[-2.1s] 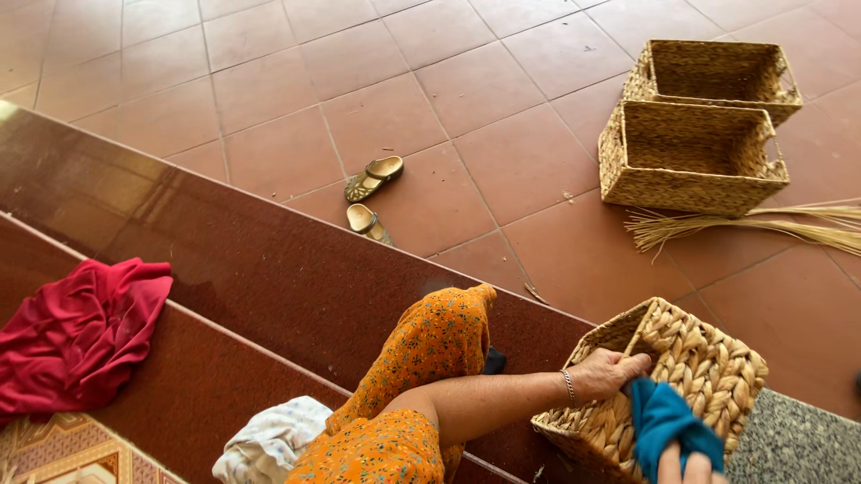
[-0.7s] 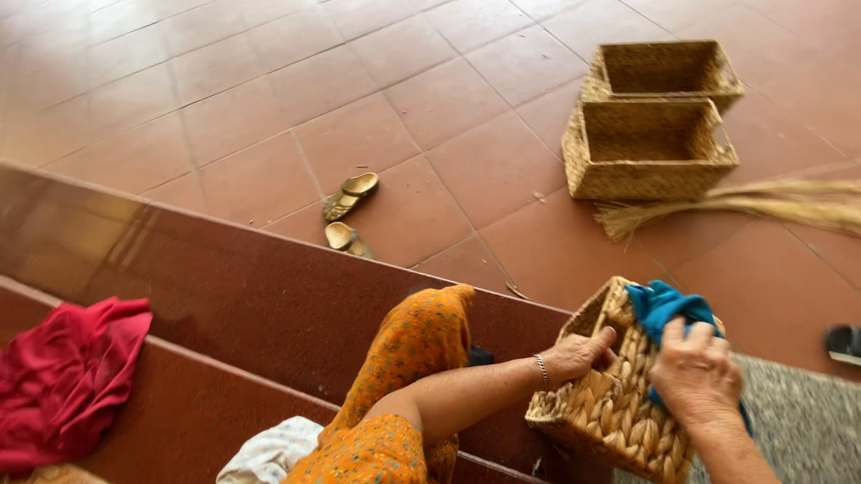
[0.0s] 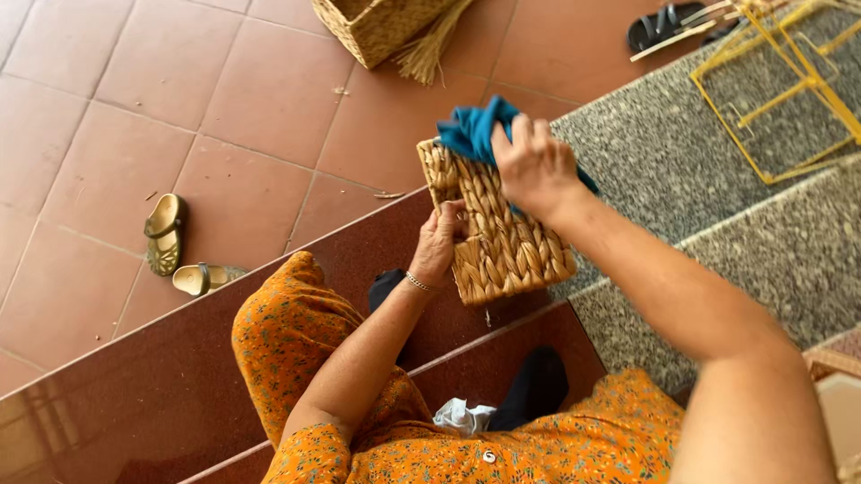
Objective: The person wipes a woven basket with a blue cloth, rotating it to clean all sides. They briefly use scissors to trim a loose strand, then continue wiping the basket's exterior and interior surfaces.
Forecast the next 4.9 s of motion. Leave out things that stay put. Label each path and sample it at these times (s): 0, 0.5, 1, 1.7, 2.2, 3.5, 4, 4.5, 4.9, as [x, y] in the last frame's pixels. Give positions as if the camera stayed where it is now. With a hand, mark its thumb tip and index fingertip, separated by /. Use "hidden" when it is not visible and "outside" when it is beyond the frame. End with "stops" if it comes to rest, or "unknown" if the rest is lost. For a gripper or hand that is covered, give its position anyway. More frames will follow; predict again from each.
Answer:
woven rectangular basket: [495, 226] [506, 215] [528, 225] [525, 241] [523, 255] [516, 230] [515, 224] [532, 220] [529, 226]
blue cloth: [482, 132] [523, 271] [703, 165] [534, 228] [605, 190] [626, 196] [624, 151] [489, 225] [567, 180]
left hand: [447, 207]/[467, 207] [452, 185]/[471, 190] [492, 206]/[505, 202] [457, 226]/[463, 254] [463, 231]/[454, 262] [413, 210]/[418, 216] [426, 204]/[424, 227] stops
right hand: [516, 147]/[504, 130] [555, 304]/[533, 275] [683, 178]/[686, 166] [581, 272]/[549, 233] [613, 200]/[616, 196] [621, 201]/[618, 195] [621, 182]/[636, 165] [524, 242]/[507, 229] [574, 217]/[568, 194]

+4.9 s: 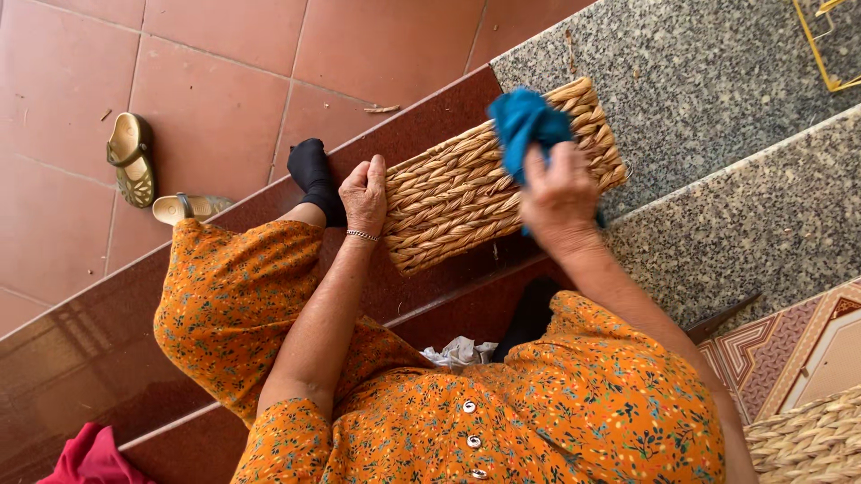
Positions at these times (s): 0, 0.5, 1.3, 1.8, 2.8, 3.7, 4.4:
blue cloth: [530, 128] [576, 123] [564, 128] [567, 126] [563, 129] [478, 172] [486, 166]
left hand: [375, 159]/[378, 181] [383, 161]/[381, 159] [475, 197]/[477, 168] [474, 195]/[475, 177] [401, 162]/[394, 172] [379, 148]/[392, 163] [389, 152]/[387, 162]
right hand: [538, 174]/[531, 146] [571, 163]/[577, 134] [568, 166]/[579, 130] [570, 167]/[580, 131] [559, 179]/[566, 141] [497, 208]/[497, 207] [505, 196]/[504, 197]

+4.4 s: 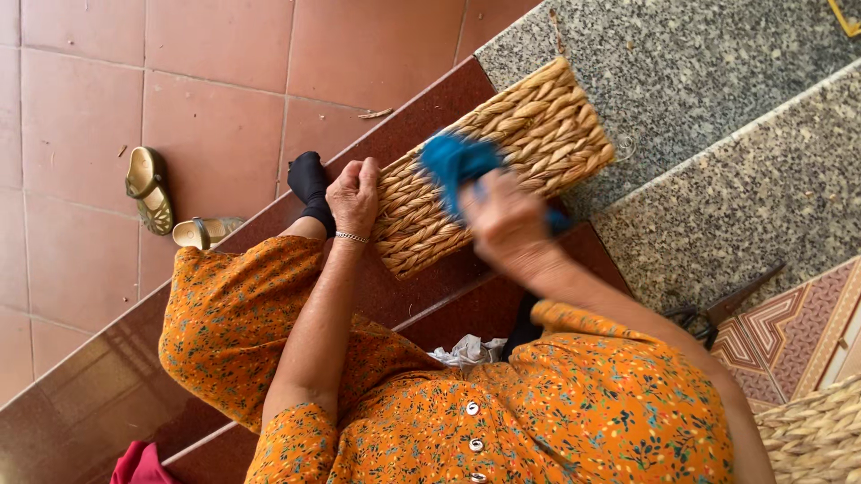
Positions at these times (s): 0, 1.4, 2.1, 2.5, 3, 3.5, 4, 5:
woven rectangular basket: [487, 167] [513, 112] [461, 153] [447, 159] [456, 163] [463, 134] [472, 166] [503, 150]
blue cloth: [461, 168] [506, 185] [499, 42] [476, 78] [443, 93] [385, 240] [436, 135] [453, 212]
left hand: [370, 162]/[370, 171] [389, 153]/[408, 160] [377, 157]/[396, 174] [368, 157]/[388, 170] [377, 168]/[400, 177] [333, 148]/[388, 168] [364, 153]/[408, 170] [400, 124]/[436, 133]
right hand: [484, 196]/[482, 198] [541, 235]/[532, 192] [534, 78]/[511, 37] [484, 132]/[472, 94] [483, 109]/[480, 104] [423, 268]/[404, 253] [490, 165]/[462, 151] [508, 238]/[464, 216]

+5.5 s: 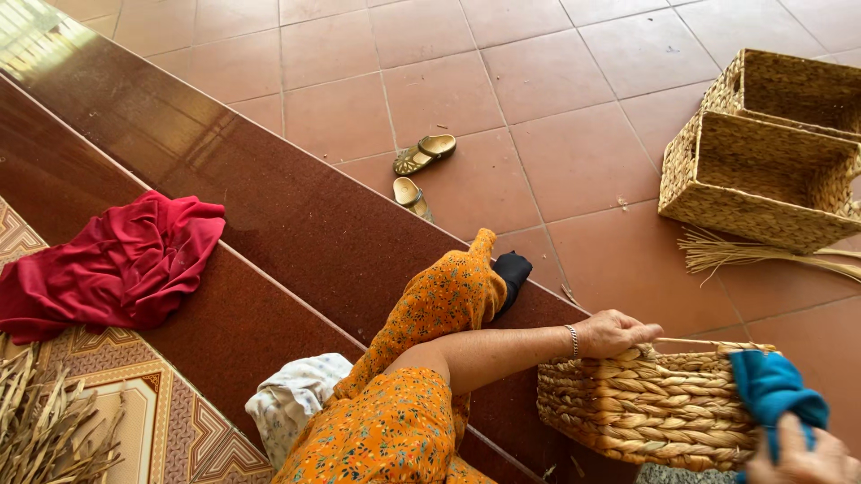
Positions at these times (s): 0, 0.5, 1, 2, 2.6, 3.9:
woven rectangular basket: [659, 403] [662, 402] [670, 406] [655, 392] [663, 395] [680, 404]
blue cloth: [776, 393] [664, 390] [604, 395] [669, 379] [632, 387] [668, 381]
right hand: [758, 430]/[771, 403] [672, 449]/[679, 399] [620, 453]/[606, 407] [678, 403]/[665, 374] [668, 418]/[652, 387] [667, 425]/[654, 386]

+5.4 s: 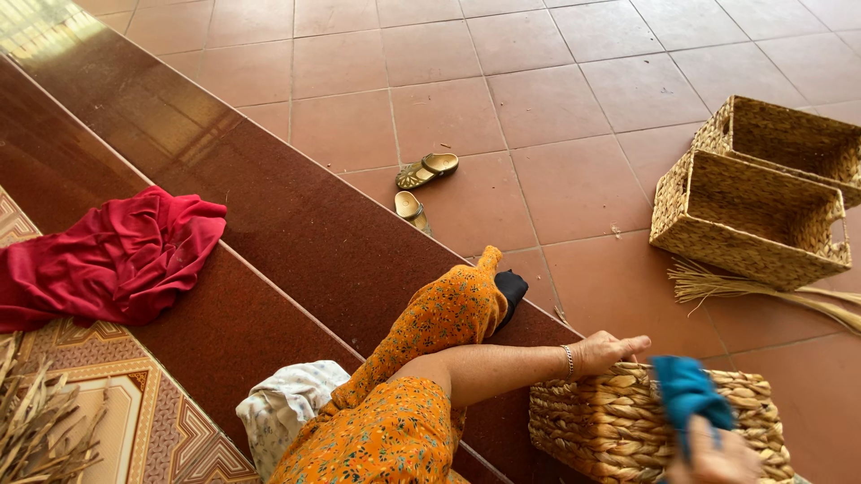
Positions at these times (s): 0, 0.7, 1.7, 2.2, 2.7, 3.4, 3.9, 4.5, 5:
woven rectangular basket: [659, 423] [664, 436] [674, 418] [674, 448] [702, 446] [642, 428] [647, 410] [635, 419] [632, 415]
blue cloth: [689, 395] [694, 418] [629, 445] outside outside [665, 426] [594, 438] [733, 435] [656, 421]
left hand: [643, 341]/[630, 371] [651, 372]/[643, 382] [631, 364]/[626, 374] [757, 398]/[714, 395] [605, 388]/[601, 392] [577, 375]/[554, 378] [572, 342]/[556, 365] [572, 351]/[557, 372] [568, 354]/[552, 368]
right hand: [666, 447]/[662, 410] [684, 453]/[689, 422] outside/[645, 471] outside outside [685, 459]/[676, 453] [593, 462]/[594, 440] [721, 471]/[723, 443] [672, 455]/[666, 446]

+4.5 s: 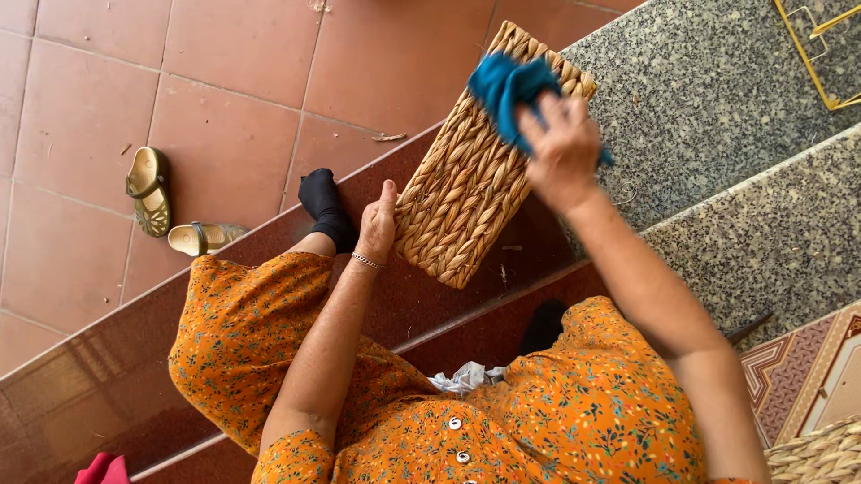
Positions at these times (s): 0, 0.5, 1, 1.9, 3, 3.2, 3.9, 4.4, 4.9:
woven rectangular basket: [487, 155] [485, 153] [484, 150] [488, 154] [478, 150] [475, 137] [465, 154] [513, 152] [497, 150]
blue cloth: [514, 94] [460, 172] [518, 81] [520, 86] [502, 110] [428, 258] [613, 265] stops
dark metal scissors: [743, 332] [743, 332] [743, 332] [743, 332] [743, 332] [743, 332] [743, 332] [694, 335] [701, 342]
left hand: [390, 186]/[412, 205] [394, 189]/[406, 208] [433, 174]/[428, 156] [455, 172]/[458, 150] [393, 179]/[397, 187] [389, 178]/[391, 180] [428, 216]/[440, 228] [486, 207]/[488, 183] [499, 175]/[506, 167]
right hand: [542, 129]/[518, 109] [498, 176]/[488, 175] [552, 116]/[528, 90] [548, 116]/[526, 92] [525, 136]/[519, 127] [457, 277]/[437, 262] [599, 303]/[617, 285] [660, 356]/[688, 358] [670, 368]/[695, 366]

